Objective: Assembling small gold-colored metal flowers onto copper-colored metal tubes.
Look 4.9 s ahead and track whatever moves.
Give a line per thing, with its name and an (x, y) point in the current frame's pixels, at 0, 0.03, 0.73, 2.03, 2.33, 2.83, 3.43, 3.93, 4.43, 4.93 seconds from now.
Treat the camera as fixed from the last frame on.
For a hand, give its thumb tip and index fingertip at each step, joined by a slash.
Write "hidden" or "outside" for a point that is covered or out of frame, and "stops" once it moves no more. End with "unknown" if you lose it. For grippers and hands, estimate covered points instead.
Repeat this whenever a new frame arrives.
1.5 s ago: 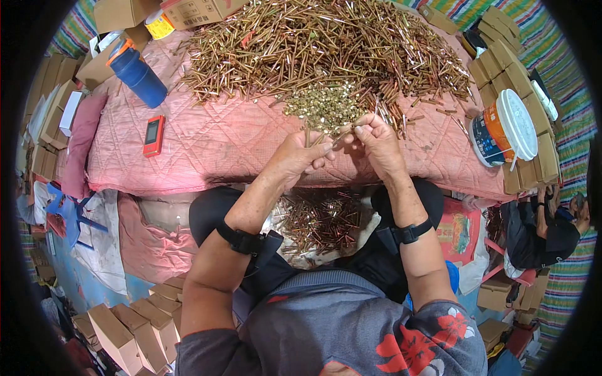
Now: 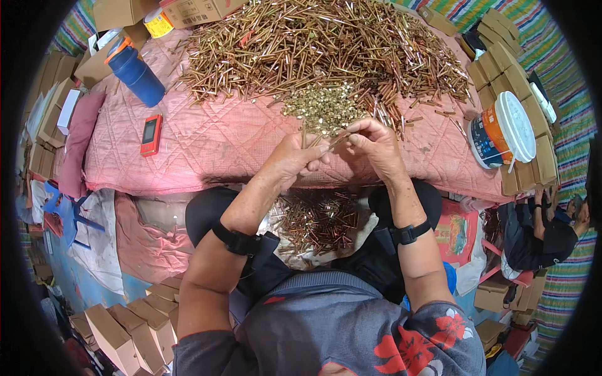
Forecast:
bunch of thin metal rods: (304, 138) (304, 138) (306, 141) (306, 141) (307, 142) (306, 141) (313, 150) (301, 133) (310, 137) (311, 139)
copper-colored metal tube: (340, 137) (340, 137) (338, 140) (339, 143) (340, 144) (336, 145) (344, 161) hidden hidden hidden
copper-colored metal tube: hidden hidden hidden hidden hidden hidden hidden hidden (372, 109) (351, 128)
left hand: (327, 146)/(328, 149) (327, 146)/(328, 149) (331, 148)/(330, 151) (331, 144)/(332, 150) (332, 148)/(332, 152) (328, 146)/(329, 151) (335, 158)/(334, 163) (313, 130)/(323, 141) (326, 143)/(332, 140) (333, 147)/(339, 141)
right hand: (352, 135)/(349, 128) (352, 135)/(349, 129) (349, 135)/(349, 135) (350, 133)/(351, 133) (347, 134)/(349, 135) (344, 137)/(346, 136) (357, 132)/(359, 134) (374, 114)/(377, 99) (371, 117)/(375, 111) (360, 123)/(357, 121)

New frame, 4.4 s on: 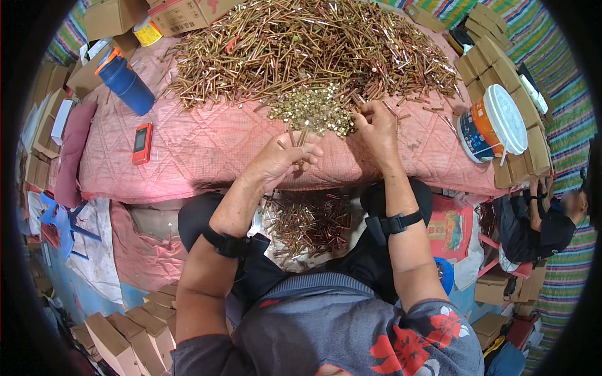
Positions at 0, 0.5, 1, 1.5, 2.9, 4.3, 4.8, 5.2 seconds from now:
copper-colored metal tube: (358, 109) (337, 128) (327, 136) (329, 137) (331, 136) (328, 142) stops
right hand: (358, 117)/(361, 111) (345, 124)/(343, 121) (338, 128)/(337, 126) (338, 134)/(339, 129) (346, 133)/(345, 131) (341, 135)/(340, 136) stops

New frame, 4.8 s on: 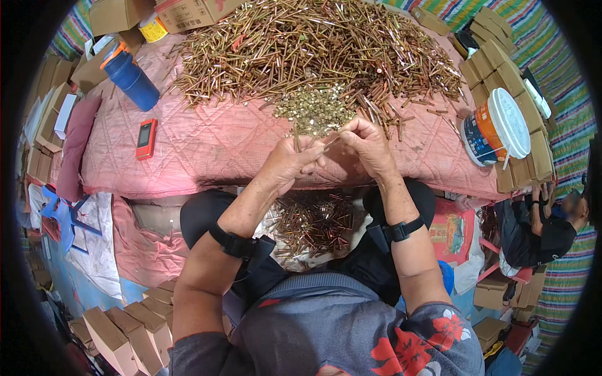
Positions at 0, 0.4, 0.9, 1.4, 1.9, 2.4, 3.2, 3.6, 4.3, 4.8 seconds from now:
bunch of thin metal rods: (296, 143) (298, 143) (299, 142) (301, 146) (301, 144) (297, 143) (298, 145) (298, 144) (307, 139) (309, 141)
right hand: (344, 134)/(342, 134) (345, 135)/(343, 134) (346, 137)/(346, 135) (348, 142)/(346, 139) (344, 138)/(345, 137) (340, 134)/(343, 138) (339, 137)/(341, 142) (337, 137)/(343, 145) (385, 129)/(390, 120) (355, 134)/(353, 130)

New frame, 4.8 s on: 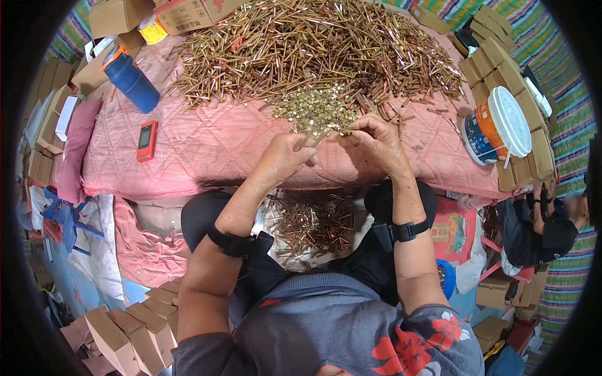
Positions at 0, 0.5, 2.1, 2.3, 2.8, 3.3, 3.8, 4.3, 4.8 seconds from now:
copper-colored metal tube: (342, 134) (326, 144) (327, 134) (327, 138) (329, 144) (330, 146) (327, 143) (329, 179) hidden
right hand: (354, 134)/(353, 130) (345, 143)/(343, 138) (342, 130)/(338, 125) (341, 134)/(337, 126) (340, 141)/(340, 140) (340, 135)/(340, 139) (339, 134)/(337, 137) (363, 118)/(365, 121) (387, 117)/(389, 111)

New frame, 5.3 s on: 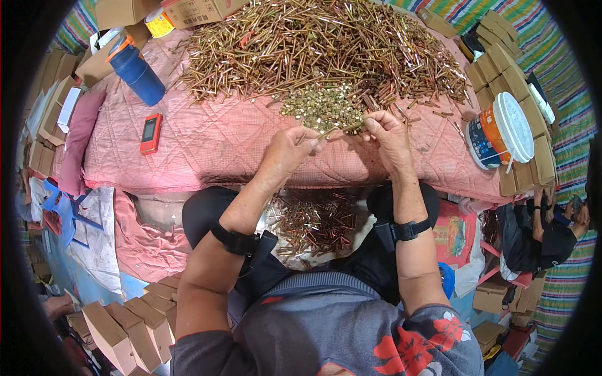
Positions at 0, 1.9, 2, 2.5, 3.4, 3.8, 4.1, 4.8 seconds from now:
copper-colored metal tube: (353, 127) (341, 139) (340, 140) (330, 137) (331, 133) (333, 135) (334, 139) (336, 145)
left hand: (317, 142)/(320, 139) (318, 151)/(321, 150) (318, 151)/(321, 150) (321, 141)/(323, 142) (320, 139)/(322, 142) (322, 142)/(323, 146) (322, 147)/(324, 149) (326, 151)/(327, 153)
right hand: (368, 121)/(366, 119) (361, 125)/(360, 131) (360, 126)/(359, 131) (338, 138)/(335, 135) (345, 130)/(345, 125) (348, 132)/(346, 125) (347, 135)/(344, 129) (349, 140)/(348, 137)

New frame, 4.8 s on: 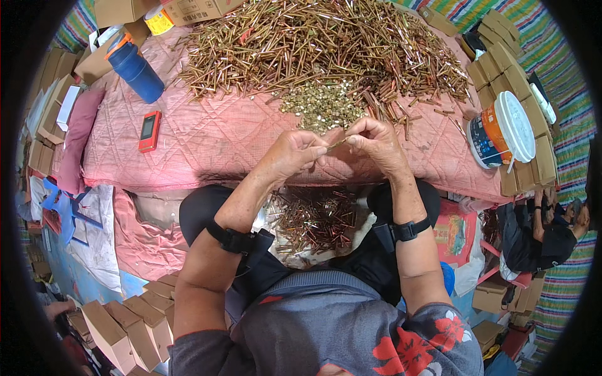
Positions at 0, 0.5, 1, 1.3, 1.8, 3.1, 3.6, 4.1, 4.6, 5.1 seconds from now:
copper-colored metal tube: (337, 143) (335, 142) (332, 141) (338, 161) hidden hidden hidden hidden hidden hidden
copper-colored metal tube: hidden hidden hidden hidden (392, 122) (343, 129) (334, 137) (319, 135) (313, 127) (330, 128)
left hand: (326, 149)/(327, 150) (327, 147)/(329, 149) (324, 146)/(324, 150) (331, 153)/(332, 156) (316, 130)/(328, 133) (321, 142)/(324, 139) (321, 147)/(323, 143) (294, 115)/(297, 114) (307, 123)/(308, 122) (318, 137)/(320, 139)
right hand: (350, 138)/(349, 134) (343, 132)/(347, 136) (342, 132)/(342, 134) (369, 121)/(369, 122) (397, 122)/(398, 119) (358, 122)/(357, 122) (347, 129)/(345, 129) (331, 136)/(330, 134) (321, 141)/(322, 140) (346, 124)/(344, 120)

